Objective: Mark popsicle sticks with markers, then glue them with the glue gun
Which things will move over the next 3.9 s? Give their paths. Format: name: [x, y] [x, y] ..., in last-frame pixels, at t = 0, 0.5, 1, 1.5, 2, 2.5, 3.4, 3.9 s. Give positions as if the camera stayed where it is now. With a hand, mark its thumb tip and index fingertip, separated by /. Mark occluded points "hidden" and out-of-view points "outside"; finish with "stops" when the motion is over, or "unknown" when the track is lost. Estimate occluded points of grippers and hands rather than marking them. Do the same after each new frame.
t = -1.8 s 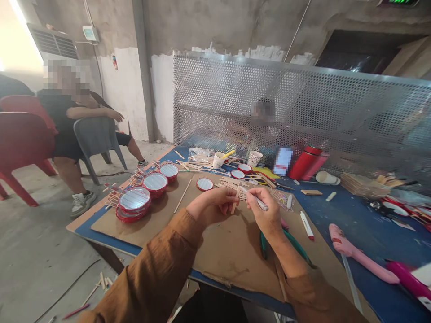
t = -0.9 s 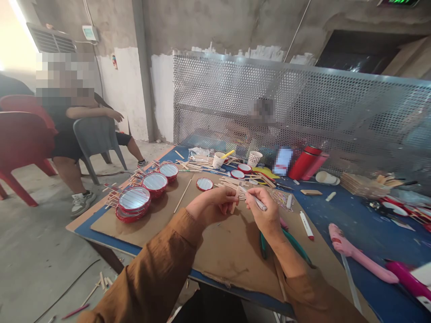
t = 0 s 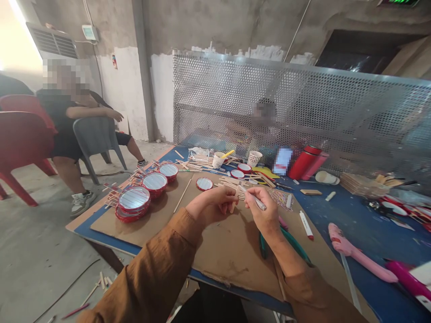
white marker: [253, 197] [253, 197] [254, 197] [255, 197] [254, 196] [255, 196] [262, 197] [262, 197]

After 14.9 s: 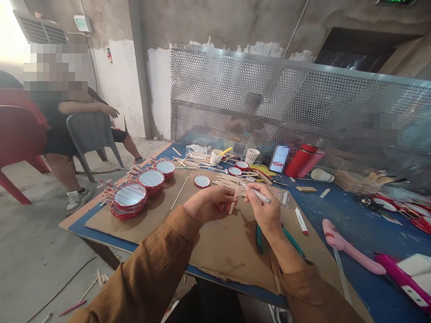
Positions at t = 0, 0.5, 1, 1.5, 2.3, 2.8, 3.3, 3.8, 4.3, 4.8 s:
white marker: [257, 194] [258, 194] [281, 215] [282, 215] [286, 216] stops
pink marker: hidden hidden [271, 211] [263, 200] [258, 199] [254, 199] [252, 198] [252, 198] [256, 198] [251, 198]
right hand: [247, 188]/[246, 188] [250, 189]/[247, 187] [288, 212]/[274, 205] [260, 199]/[270, 211] unknown

